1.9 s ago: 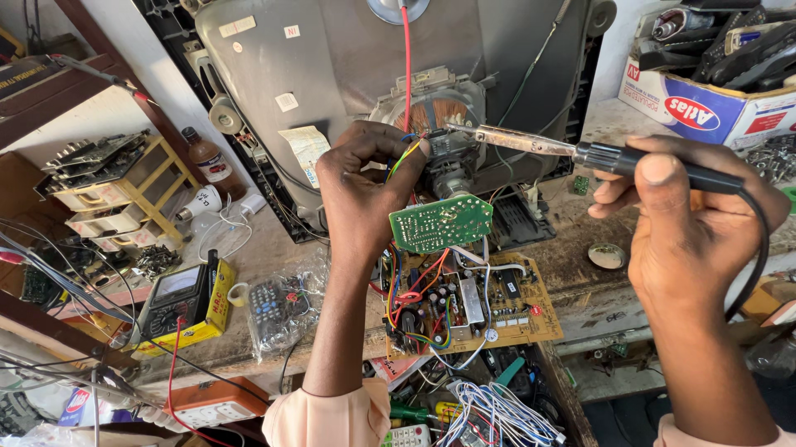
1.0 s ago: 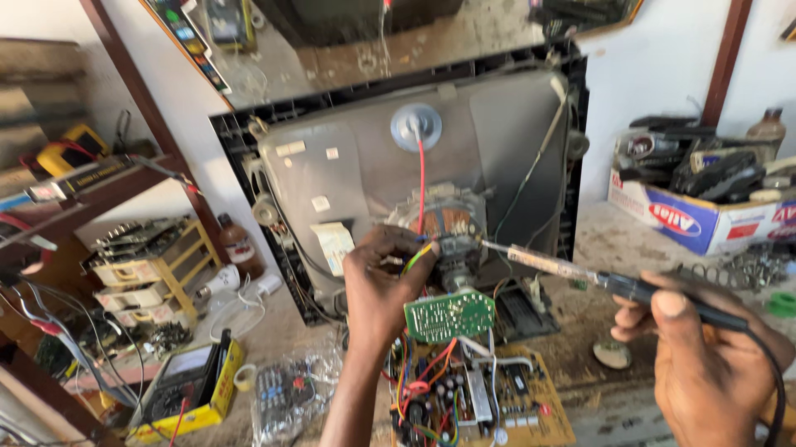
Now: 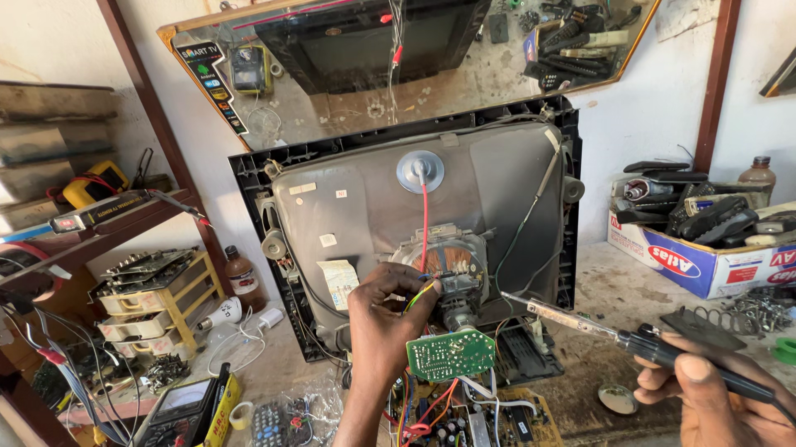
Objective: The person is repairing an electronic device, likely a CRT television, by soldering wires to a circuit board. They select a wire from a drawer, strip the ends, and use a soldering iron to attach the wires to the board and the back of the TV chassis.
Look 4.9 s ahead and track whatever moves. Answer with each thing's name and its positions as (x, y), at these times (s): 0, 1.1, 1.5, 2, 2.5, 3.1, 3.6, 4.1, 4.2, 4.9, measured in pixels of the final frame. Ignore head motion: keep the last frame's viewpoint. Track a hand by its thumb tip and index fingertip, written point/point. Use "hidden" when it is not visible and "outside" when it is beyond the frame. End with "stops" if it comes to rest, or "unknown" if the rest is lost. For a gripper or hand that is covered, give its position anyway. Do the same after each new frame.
soldering iron with black handle: (626, 339) (638, 343) (646, 347) (650, 346) (651, 350) (656, 355) (665, 355) stops
thin yellow and green wires: (419, 294) (418, 294) (419, 295) (418, 293) (418, 294) (418, 293) (405, 305) (420, 289) (432, 289) (448, 277)
left hand: (435, 286)/(429, 290) (433, 286)/(428, 292) (434, 286)/(429, 291) (434, 286)/(429, 292) (434, 286)/(429, 291) (434, 286)/(429, 290) (413, 305)/(408, 305) (410, 299)/(414, 291) (423, 301)/(423, 292) (440, 285)/(442, 287)
right hand: (692, 357)/(678, 337) (706, 363)/(693, 345) (720, 370)/(703, 356) (726, 370)/(710, 351) (732, 377)/(709, 352) (731, 380)/(711, 354) (744, 380)/(725, 369) stops

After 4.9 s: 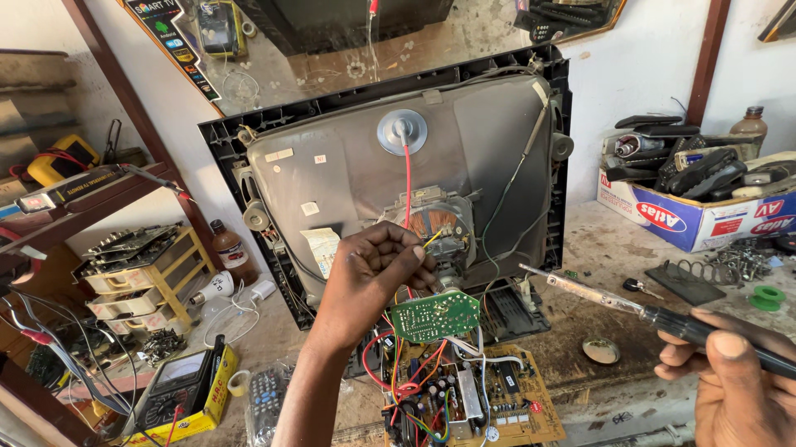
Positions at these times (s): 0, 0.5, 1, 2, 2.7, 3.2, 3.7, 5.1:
soldering iron with black handle: (649, 313) (647, 312) (639, 309) (570, 287) (548, 279) (547, 273) (537, 282) (523, 304)
thin yellow and green wires: (428, 243) (413, 234) (422, 234) (442, 227) (440, 225) stops
left hand: (420, 252)/(423, 254) (414, 250)/(414, 243) (419, 248)/(420, 243) (431, 240)/(426, 234) stops
right hand: (721, 333)/(704, 326) (723, 337)/(704, 328) (712, 337)/(690, 325) (626, 311)/(615, 295) (597, 307)/(590, 287) (599, 292)/(586, 273) (587, 306)/(575, 289) (561, 327)/(557, 325)

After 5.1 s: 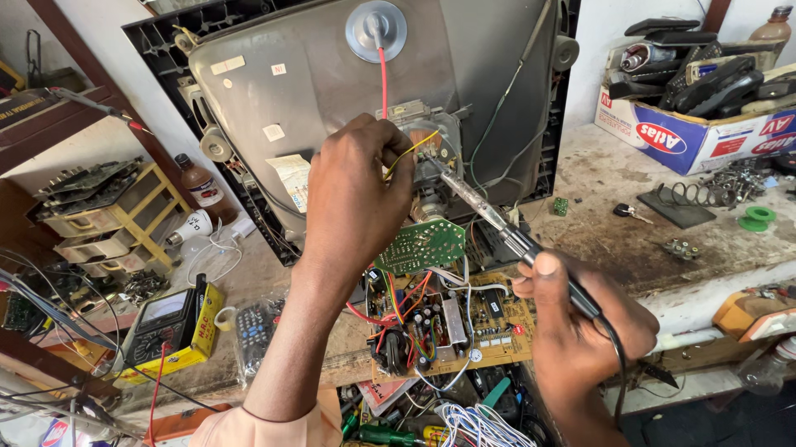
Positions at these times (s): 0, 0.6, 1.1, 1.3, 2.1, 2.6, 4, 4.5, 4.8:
soldering iron with black handle: (510, 233) (516, 230) (524, 221) (524, 222) (520, 222) (513, 232) (499, 239) stops
right hand: (550, 256)/(545, 253) (552, 251)/(551, 238) (574, 248)/(571, 223) (574, 251)/(569, 227) (558, 252)/(564, 227) (540, 260)/(552, 235) (515, 272)/(528, 247) (513, 284)/(512, 259) (518, 284)/(515, 259)

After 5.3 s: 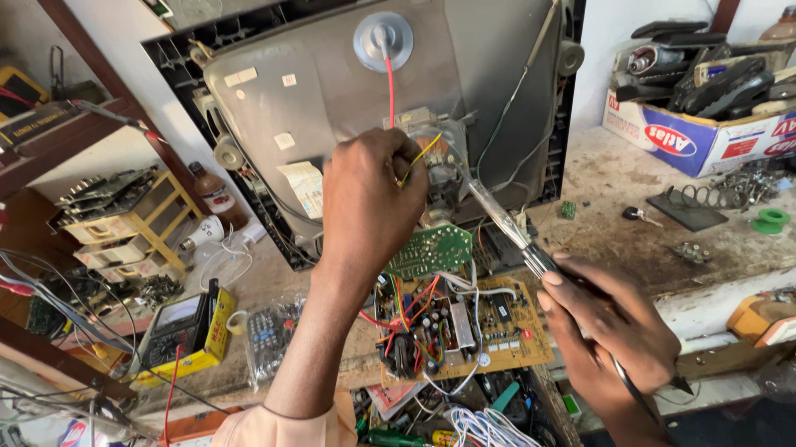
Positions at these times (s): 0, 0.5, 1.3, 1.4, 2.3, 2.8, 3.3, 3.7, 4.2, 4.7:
soldering iron with black handle: (530, 252) (536, 262) (546, 273) (552, 272) (561, 273) (560, 274) (570, 274) (579, 277) (585, 274) (591, 272)
left hand: (415, 162)/(411, 162) (408, 166)/(404, 163) (411, 171)/(407, 172) (410, 171)/(406, 169) (412, 172)/(408, 170) (412, 171)/(408, 171) (410, 169)/(405, 167) (413, 169)/(407, 165) (419, 166)/(411, 161) (429, 160)/(427, 145)
right hand: (548, 293)/(554, 270) (557, 308)/(557, 279) (570, 302)/(571, 284) (574, 307)/(577, 285) (579, 304)/(584, 284) (586, 303)/(583, 285) (588, 307)/(594, 283) (595, 314)/(598, 294) (602, 315)/(611, 294) (605, 310)/(614, 287)

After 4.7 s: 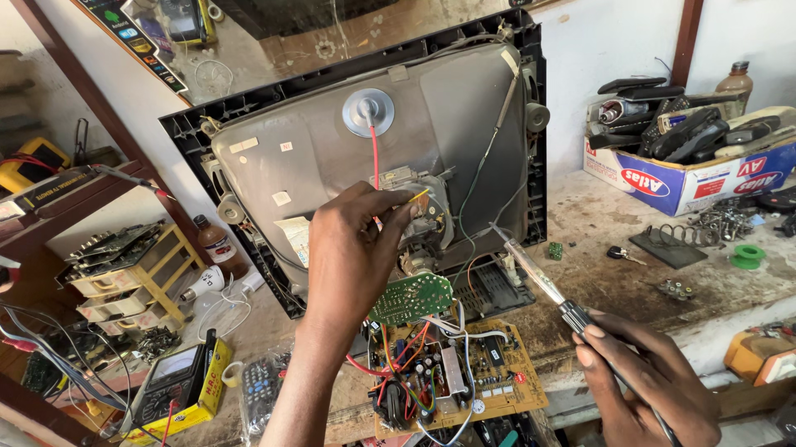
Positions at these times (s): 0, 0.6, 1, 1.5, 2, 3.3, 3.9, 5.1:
soldering iron with black handle: (568, 309) (529, 280) (522, 268) (526, 253) (525, 251) (528, 239) (530, 238) (507, 275)
thin yellow and green wires: (414, 199) (393, 228) stops
left hand: (410, 212)/(407, 198) (402, 222)/(399, 217) stops
right hand: (585, 346)/(590, 324) (555, 318)/(561, 290) (559, 294)/(558, 269) (574, 264)/(560, 255) (572, 261)/(557, 252) (570, 248)/(560, 235) (565, 239)/(558, 240) (527, 304)/(530, 282)

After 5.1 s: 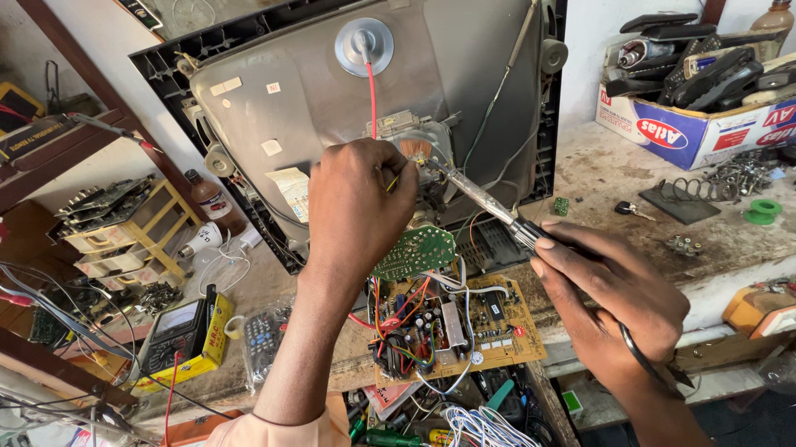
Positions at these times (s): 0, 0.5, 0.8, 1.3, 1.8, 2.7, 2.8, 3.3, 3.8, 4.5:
soldering iron with black handle: (520, 228) (520, 229) (521, 227) (525, 214) (527, 208) (521, 216) stops
right hand: (539, 260)/(546, 235) (542, 263)/(547, 237) (536, 261)/(543, 236) (544, 241)/(550, 224) (557, 235)/(553, 220) (552, 243)/(538, 235) (547, 243)/(538, 236) (547, 245)/(538, 229) (548, 242)/(545, 224) (549, 243)/(548, 223)

